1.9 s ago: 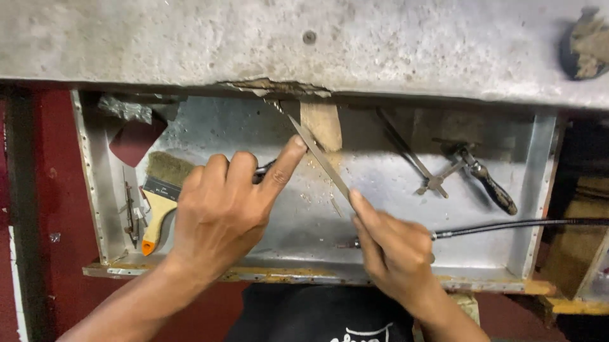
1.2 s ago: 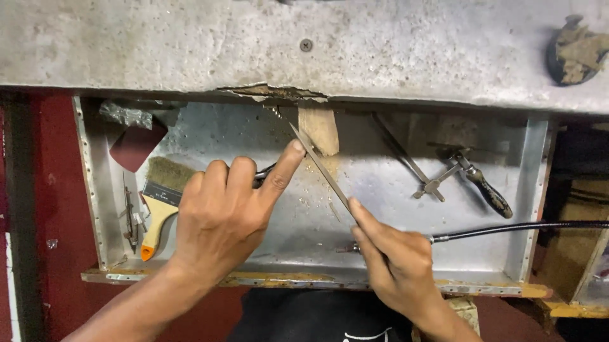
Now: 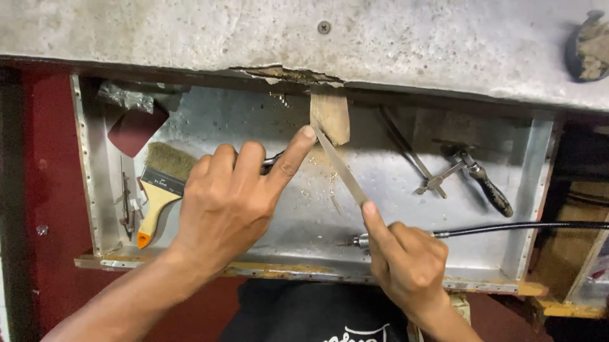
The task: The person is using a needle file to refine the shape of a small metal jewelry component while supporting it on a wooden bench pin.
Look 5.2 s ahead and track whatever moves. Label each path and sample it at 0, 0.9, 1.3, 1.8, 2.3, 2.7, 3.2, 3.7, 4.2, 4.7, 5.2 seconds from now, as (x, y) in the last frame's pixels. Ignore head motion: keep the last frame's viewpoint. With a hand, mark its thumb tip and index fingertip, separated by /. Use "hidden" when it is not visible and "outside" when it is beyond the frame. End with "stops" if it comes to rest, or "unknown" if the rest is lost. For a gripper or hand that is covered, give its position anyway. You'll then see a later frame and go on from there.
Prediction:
metal hand file: (344, 173) (338, 161) (332, 155) (347, 164) (461, 130) (417, 169) (366, 161) (362, 168) (351, 168) (346, 185) (356, 185)
dark metal pliers: (272, 161) (274, 159) (275, 160) (271, 163) (328, 267) (324, 253) (286, 171) hidden hidden hidden hidden
small metal jewelry piece: (317, 139) hidden hidden (319, 136) (374, 237) (377, 226) (329, 139) (328, 139) (328, 138) (328, 139) (334, 144)
left hand: (246, 163)/(309, 129) (249, 160)/(311, 129) (248, 158)/(311, 127) (247, 161)/(306, 130) (339, 286)/(362, 229) (322, 273)/(355, 234) (280, 189)/(311, 135) (265, 179)/(317, 133) (275, 190)/(314, 132) (281, 193)/(317, 135) (298, 200)/(320, 144)
right hand: (377, 221)/(371, 207) (369, 214)/(369, 193) (363, 215)/(366, 189) (377, 214)/(378, 197) (420, 191)/(412, 196) (376, 226)/(374, 215) (376, 219)/(379, 188) (387, 212)/(379, 181) (356, 220)/(361, 188) (345, 234)/(355, 206) (360, 234)/(365, 205)

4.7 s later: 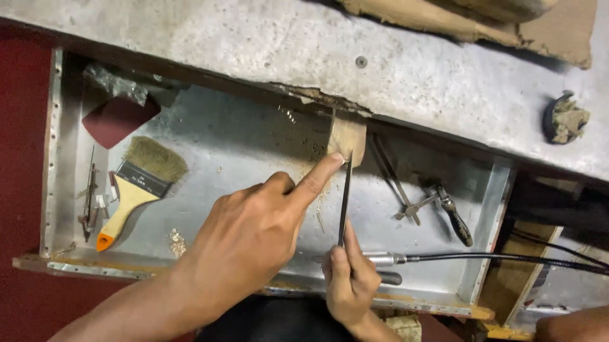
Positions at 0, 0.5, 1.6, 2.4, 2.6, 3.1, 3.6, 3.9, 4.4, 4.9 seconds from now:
metal hand file: (344, 204) (352, 205) (353, 203) (353, 186) (354, 202) (345, 206) (359, 187) (354, 181) (427, 197) (385, 216)
dark metal pliers: hidden hidden hidden hidden hidden hidden hidden hidden (344, 265) (339, 280)
small metal jewelry piece: (346, 161) (350, 166) (349, 163) (350, 165) (349, 164) (349, 164) (351, 165) (349, 165) (374, 250) (379, 262)
left hand: (292, 207)/(336, 155) (307, 215)/(338, 164) (307, 213)/(338, 160) (310, 210)/(337, 164) (305, 212)/(337, 162) (304, 214)/(336, 162) (304, 207)/(338, 159) (304, 206)/(339, 157) (336, 281)/(361, 236) (321, 312)/(363, 258)
right hand: (338, 252)/(351, 225) (353, 253)/(360, 225) (352, 250)/(361, 225) (348, 233)/(359, 207) (348, 246)/(360, 219) (337, 250)/(351, 226) (361, 226)/(368, 199) (360, 225)/(367, 197) (399, 246)/(393, 235) (374, 268)/(372, 252)

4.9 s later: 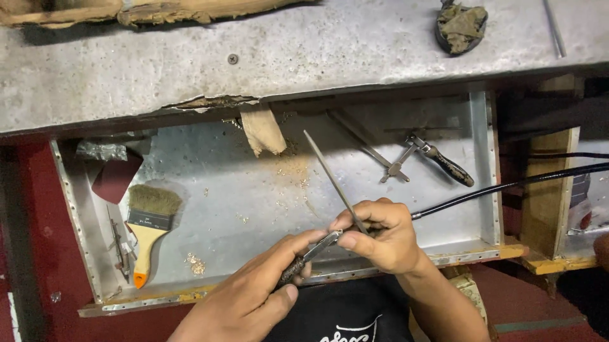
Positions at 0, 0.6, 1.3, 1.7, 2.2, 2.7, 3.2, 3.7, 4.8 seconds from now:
metal hand file: (338, 188) (368, 185) (319, 175) (312, 173) (325, 176) (310, 165) (313, 169) (302, 163) (328, 185)
dark metal pliers: (303, 258) (319, 250) (251, 183) hidden hidden hidden (236, 175) stops
small metal jewelry piece: (341, 232) (347, 237) (270, 154) (270, 153) (268, 152) (273, 152) (277, 152) (276, 150) (282, 151)
left hand: (289, 292)/(325, 233) (292, 278)/(323, 227) (254, 201)/(258, 155) (247, 200)/(263, 151) (244, 200)/(258, 149) (254, 199)/(262, 149) (220, 175)/(265, 146) (222, 174)/(264, 145) (227, 175)/(265, 149)
right hand: (339, 239)/(336, 225) (348, 237)/(346, 229) (339, 223)/(337, 193) (331, 216)/(326, 188) (351, 211)/(342, 185) (335, 201)/(329, 173) (343, 211)/(335, 183) (332, 201)/(326, 182) (353, 221)/(356, 203)

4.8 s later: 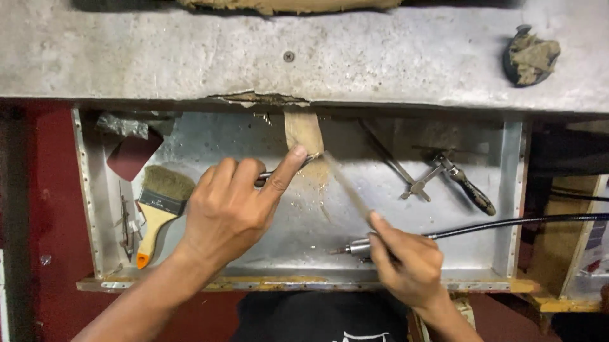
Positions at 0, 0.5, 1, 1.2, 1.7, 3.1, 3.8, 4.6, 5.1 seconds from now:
metal hand file: (352, 194) (328, 174) (343, 193) (332, 179) (324, 166) (335, 178) (339, 180) (344, 190) (345, 187)
small metal jewelry piece: (317, 155) hidden hidden hidden hidden hidden hidden (297, 152) (289, 152)
left hand: (256, 171)/(301, 151) (258, 168)/(299, 153) (245, 170)/(302, 152) (249, 172)/(300, 153) (244, 173)/(295, 149) (245, 172)/(299, 152) (243, 175)/(299, 151) (272, 194)/(292, 147) (270, 197)/(284, 144)
right hand: (372, 234)/(380, 217) (359, 222)/(353, 194) (368, 240)/(366, 213) (365, 222)/(359, 205) (380, 211)/(348, 199) (362, 225)/(362, 203) (375, 226)/(370, 208) (362, 237)/(362, 207) (348, 237)/(356, 208)

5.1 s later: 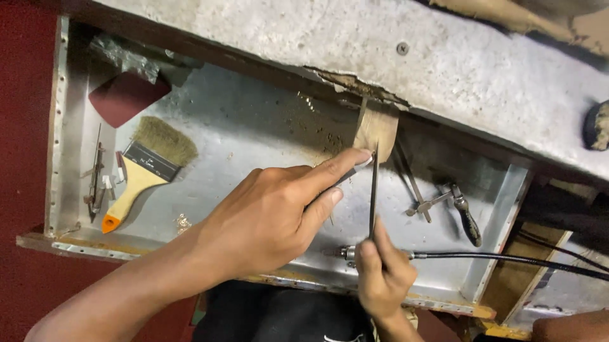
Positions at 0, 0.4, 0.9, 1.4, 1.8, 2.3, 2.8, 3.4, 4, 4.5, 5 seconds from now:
metal hand file: (373, 195) (435, 140) (455, 209) (443, 213) (469, 215) (451, 198) (447, 203) (458, 200) (382, 190) (381, 169) (380, 185)
dark metal pliers: (334, 184) (375, 264) (364, 296) (367, 308) (383, 294) (370, 291) (362, 285) (377, 278) (340, 188) stops
small metal jewelry piece: (372, 155) (386, 207) (401, 262) (406, 272) (413, 280) (406, 265) (400, 259) (405, 264) (384, 154) stops
left hand: (335, 199)/(368, 145) (357, 286)/(392, 240) (355, 319)/(403, 259) (364, 329)/(408, 273) (336, 307)/(412, 274) (343, 310)/(403, 260) (336, 308)/(400, 250) (336, 295)/(402, 252) (339, 200)/(377, 147) (332, 198)/(374, 143) (334, 199)/(373, 143)
right hand: (366, 246)/(380, 219) (404, 224)/(405, 200) (400, 267)/(398, 252) (404, 276)/(396, 255) (412, 275)/(406, 265) (412, 267)/(398, 259) (399, 260)/(397, 249) (411, 265)/(400, 263) (394, 241)/(400, 232) (392, 225)/(399, 215) (388, 239)/(396, 231)

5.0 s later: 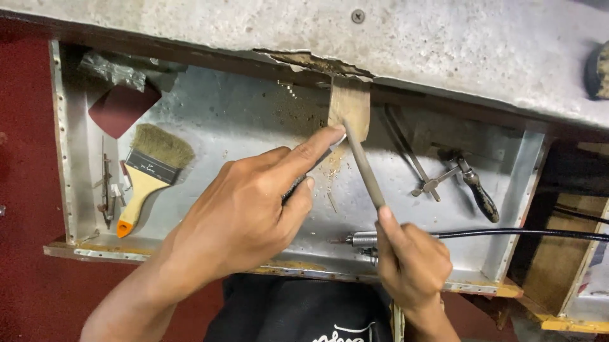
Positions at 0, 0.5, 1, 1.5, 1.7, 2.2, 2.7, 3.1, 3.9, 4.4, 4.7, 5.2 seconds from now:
metal hand file: (365, 169) (367, 153) (361, 170) (406, 173) (397, 167) (402, 164) (400, 163) (400, 164) (402, 165) (348, 224) (365, 239) (428, 218)
dark metal pliers: (305, 175) (308, 170) (315, 172) (240, 195) (175, 209) (187, 203) (199, 204) (223, 182) (227, 146) (307, 214) (314, 219) (325, 250)
small metal jewelry piece: (346, 134) (350, 133) hidden hidden hidden hidden hidden hidden hidden hidden hidden (375, 245)
left hand: (304, 187)/(338, 126) (302, 186)/(340, 125) (306, 190)/(339, 129) (243, 212)/(258, 155) (179, 226)/(188, 175) (188, 223)/(198, 174) (196, 221)/(212, 177) (222, 197)/(222, 172) (226, 159)/(223, 139) (326, 228)/(323, 212) (337, 234)/(332, 221) (322, 275)/(355, 216)
right hand: (380, 224)/(384, 214) (386, 206)/(387, 195) (381, 218)/(384, 208) (402, 212)/(418, 198) (396, 208)/(409, 193) (401, 206)/(413, 192) (398, 206)/(410, 191) (398, 206)/(410, 193) (398, 209)/(412, 193) (332, 244)/(346, 230) (342, 242)/(347, 238) (379, 248)/(381, 241)

